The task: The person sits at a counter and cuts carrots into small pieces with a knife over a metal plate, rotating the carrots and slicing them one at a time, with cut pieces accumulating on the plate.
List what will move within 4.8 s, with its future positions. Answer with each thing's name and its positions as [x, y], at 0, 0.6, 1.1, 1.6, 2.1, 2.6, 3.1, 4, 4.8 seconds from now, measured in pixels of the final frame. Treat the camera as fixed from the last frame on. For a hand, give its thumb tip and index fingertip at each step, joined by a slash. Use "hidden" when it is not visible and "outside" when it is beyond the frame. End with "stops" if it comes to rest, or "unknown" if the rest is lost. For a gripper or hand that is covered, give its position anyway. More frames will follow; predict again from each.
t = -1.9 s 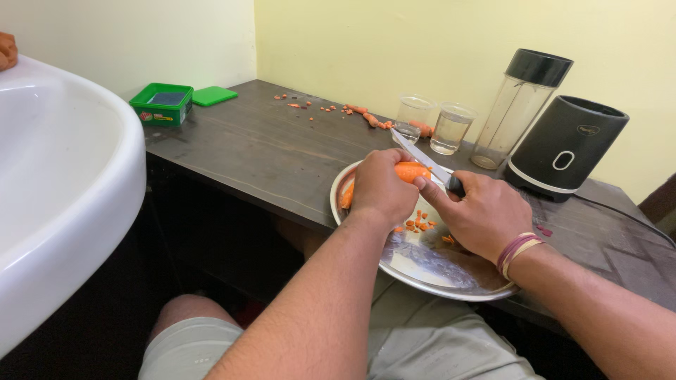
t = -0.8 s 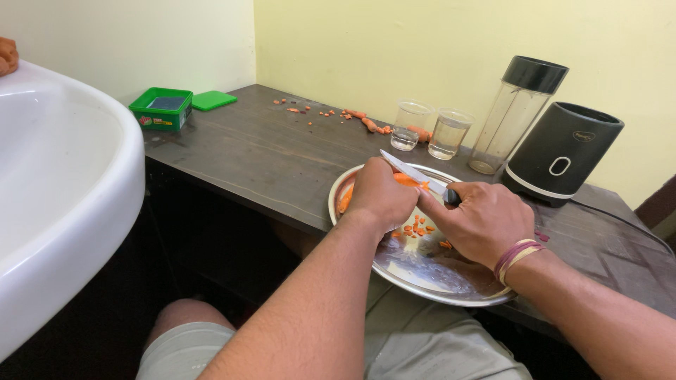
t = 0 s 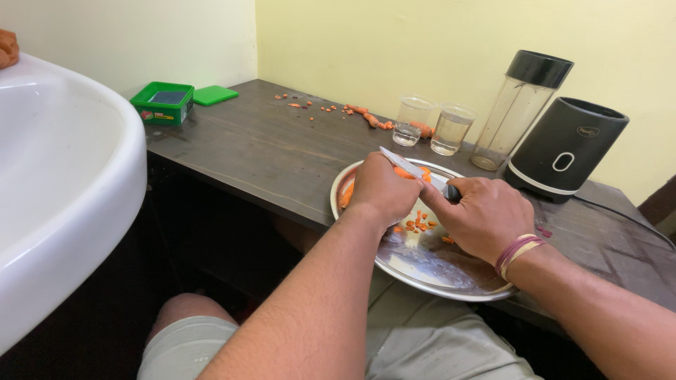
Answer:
black-handled knife: [427, 178] [436, 156] [439, 165] [438, 167] [438, 167] [436, 170] [436, 169] [435, 156] [435, 158]
left hand: [421, 186]/[400, 170] [403, 186]/[405, 172] [410, 183]/[406, 171] [414, 185]/[404, 166] [413, 187]/[404, 169] [416, 184]/[400, 165] [416, 184]/[397, 164] [418, 188]/[406, 170] [428, 194]/[405, 163]
right hand: [420, 189]/[453, 215] [444, 164]/[457, 206] [421, 181]/[455, 210] [421, 182]/[455, 210] [421, 181]/[459, 205] [420, 179]/[457, 206] [422, 178]/[456, 206] [449, 158]/[457, 201] [442, 166]/[445, 183]

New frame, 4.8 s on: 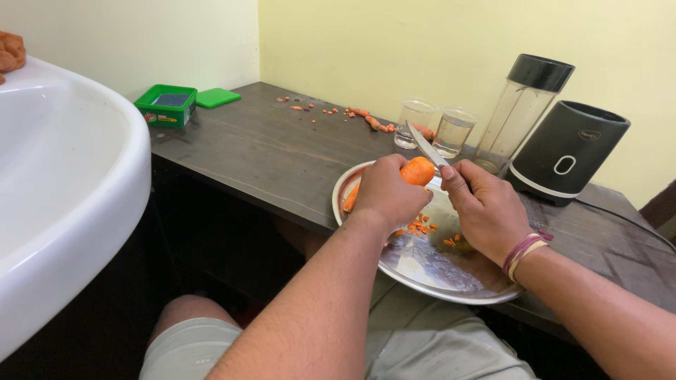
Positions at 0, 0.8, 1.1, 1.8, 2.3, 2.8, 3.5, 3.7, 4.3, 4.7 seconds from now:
black-handled knife: [437, 159] [442, 166] [441, 165] [441, 169] [442, 170] [444, 167] [441, 173] [440, 170] [441, 161] [450, 163]
left hand: [429, 196]/[407, 165] [422, 199]/[420, 179] [420, 199]/[423, 178] [427, 203]/[425, 177] [430, 208]/[413, 166] [436, 209]/[412, 170] [448, 205]/[432, 164] [437, 206]/[419, 171] [433, 194]/[408, 168] [437, 191]/[410, 168]
right hand: [444, 168]/[447, 184] [423, 183]/[451, 203] [424, 181]/[448, 205] [430, 177]/[445, 200] [428, 179]/[446, 204] [428, 180]/[454, 206] [430, 178]/[445, 206] [432, 180]/[441, 206] [445, 167]/[448, 191] [436, 171]/[453, 196]

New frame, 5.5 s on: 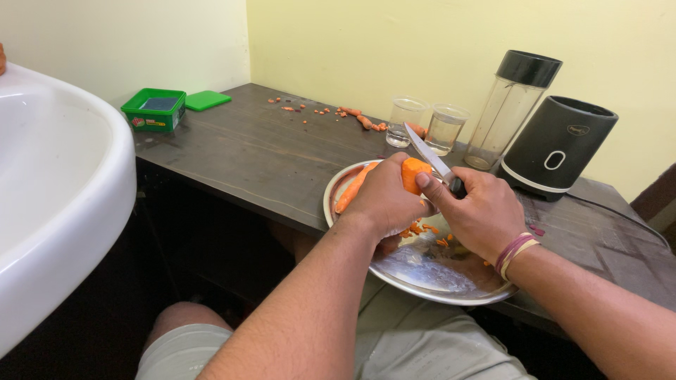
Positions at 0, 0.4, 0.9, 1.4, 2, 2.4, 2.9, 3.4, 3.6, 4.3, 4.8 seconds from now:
left hand: [433, 206]/[414, 172] [438, 213]/[421, 176] [422, 221]/[426, 188] [421, 216]/[432, 190] [425, 218]/[437, 188] [424, 219]/[433, 191] [426, 208]/[417, 176] [434, 204]/[419, 174] [437, 206]/[424, 175] [434, 216]/[433, 184] [431, 219]/[426, 191]
right hand: [419, 181]/[439, 194] [418, 179]/[436, 196] [417, 181]/[433, 197] [416, 181]/[437, 201] [418, 179]/[436, 195] [418, 178]/[436, 199] [451, 155]/[448, 200] [432, 169]/[438, 192] [417, 182]/[436, 196] stops

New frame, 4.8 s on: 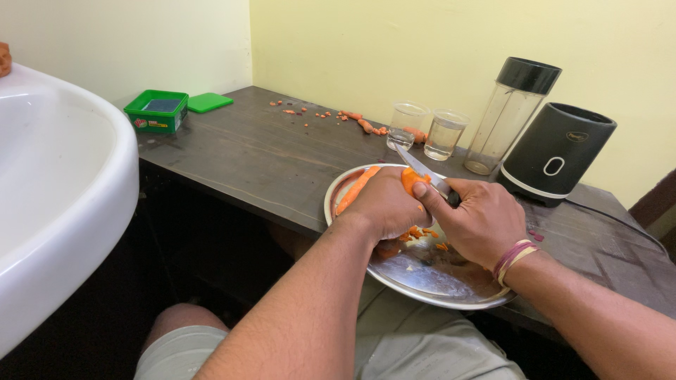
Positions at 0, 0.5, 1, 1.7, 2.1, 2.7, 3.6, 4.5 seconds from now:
left hand: [431, 223]/[427, 196] [426, 221]/[429, 195] [429, 222]/[415, 189] [444, 211]/[428, 179] [441, 219]/[429, 185] [433, 211]/[410, 178] [422, 221]/[423, 180] [426, 229]/[431, 190]
right hand: [414, 189]/[436, 209] [416, 187]/[431, 203] [420, 182]/[426, 194] [423, 183]/[431, 199] [425, 185]/[433, 199] [428, 184]/[430, 204] [424, 185]/[440, 208] [418, 193]/[434, 212]

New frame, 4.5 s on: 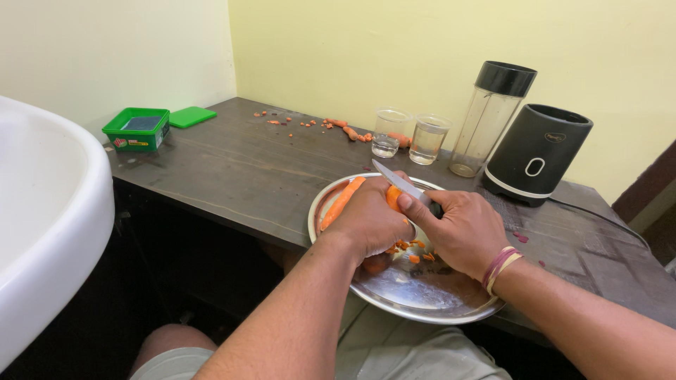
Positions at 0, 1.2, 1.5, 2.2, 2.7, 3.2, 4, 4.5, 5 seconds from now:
black-handled knife: [414, 192] [411, 187] [410, 191] [408, 189] [409, 177] [424, 179] [418, 183] [414, 183] [412, 187]
left hand: [409, 237]/[413, 198] [401, 221]/[401, 181] [406, 222]/[403, 180] [408, 222]/[397, 185] [424, 212]/[395, 184] [412, 212]/[382, 173] [427, 223]/[403, 179] [418, 230]/[407, 174] [417, 228]/[406, 172]
right hand: [400, 202]/[418, 219] [402, 193]/[414, 209] [398, 197]/[414, 223] [399, 197]/[423, 226] [419, 179]/[417, 208] [408, 187]/[428, 213] [398, 200]/[426, 218] [394, 204]/[430, 221] [394, 203]/[423, 222]

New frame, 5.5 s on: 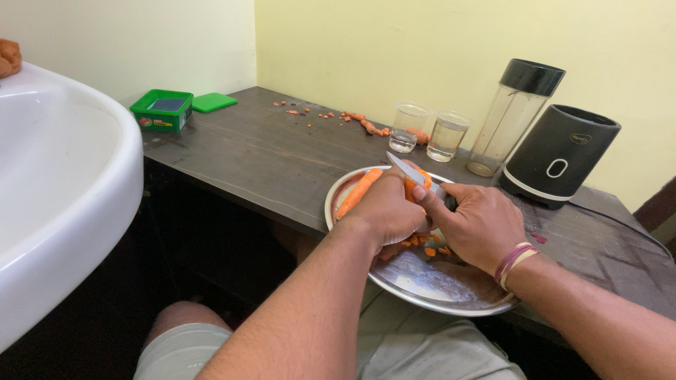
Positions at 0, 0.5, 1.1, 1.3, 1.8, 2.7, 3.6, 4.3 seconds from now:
black-handled knife: [427, 184] [438, 160] [439, 166] [440, 171] [439, 177] [431, 184] [432, 182] [434, 176]
left hand: [432, 223]/[423, 173] [423, 217]/[409, 169] [425, 210]/[411, 163] [419, 215]/[409, 167] [440, 214]/[423, 174] [436, 217]/[424, 169] [438, 220]/[423, 172] [438, 217]/[419, 180]
right hand: [415, 192]/[432, 212] [456, 162]/[456, 207] [436, 171]/[446, 204] [423, 182]/[442, 201] [421, 187]/[440, 208] [419, 191]/[435, 218] [422, 188]/[432, 212] [430, 180]/[435, 203]

